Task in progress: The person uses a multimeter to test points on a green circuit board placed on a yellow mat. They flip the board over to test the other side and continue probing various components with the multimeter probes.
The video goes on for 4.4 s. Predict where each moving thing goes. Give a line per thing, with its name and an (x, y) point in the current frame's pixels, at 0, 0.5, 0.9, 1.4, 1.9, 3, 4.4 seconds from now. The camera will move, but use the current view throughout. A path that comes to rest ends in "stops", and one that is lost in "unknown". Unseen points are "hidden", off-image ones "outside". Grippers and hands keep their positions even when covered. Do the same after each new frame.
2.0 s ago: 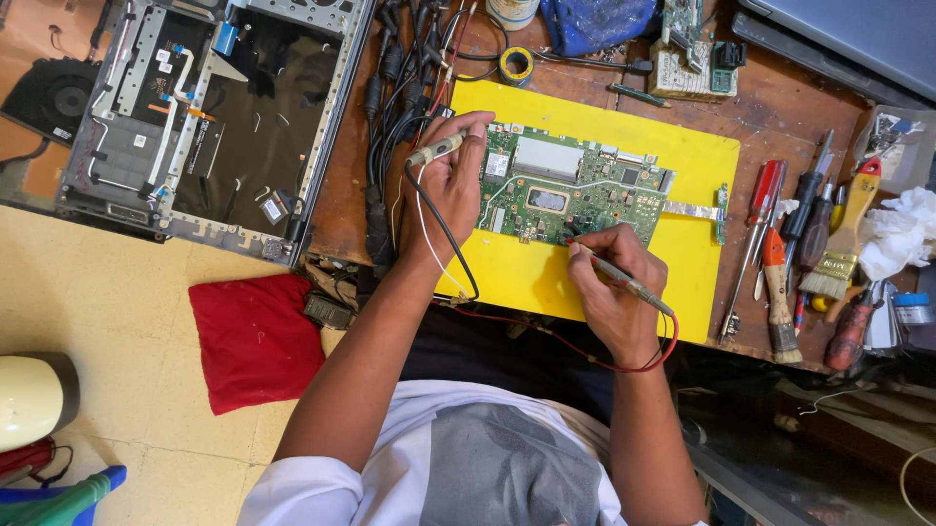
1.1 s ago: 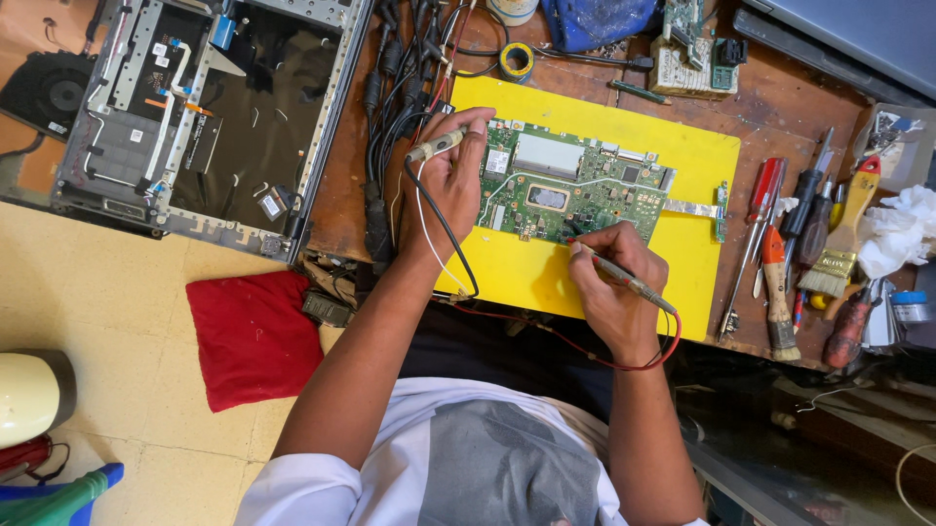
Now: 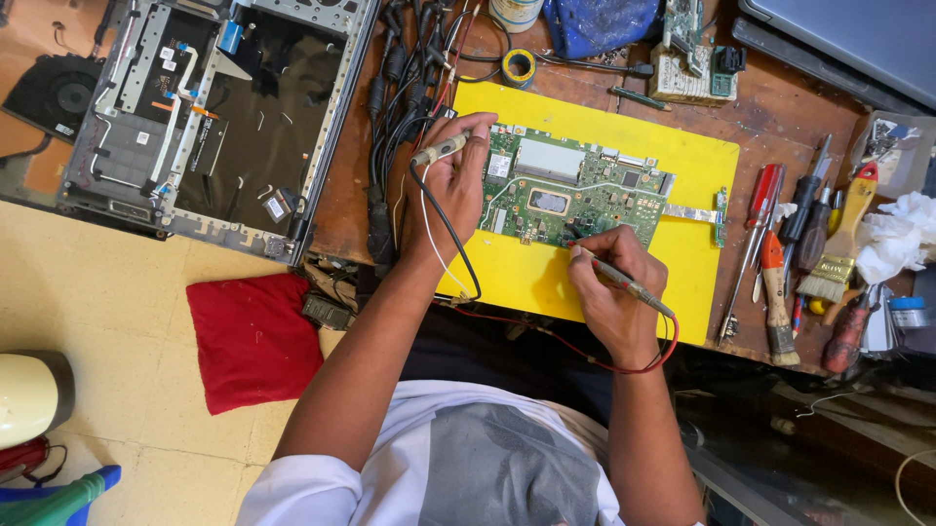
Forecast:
multimeter probe with red lead: (623, 279) (624, 282) (621, 281) (621, 280) (623, 281) (634, 282) (611, 300)

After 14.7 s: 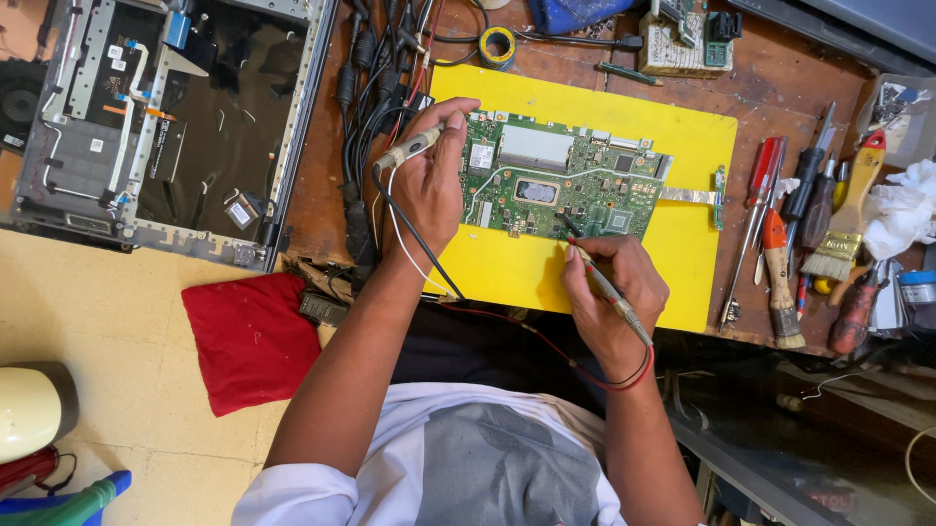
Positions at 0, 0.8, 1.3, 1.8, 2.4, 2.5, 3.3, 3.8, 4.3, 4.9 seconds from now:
multimeter probe with black lead: (409, 148) (424, 144) (423, 143) (428, 143) stops

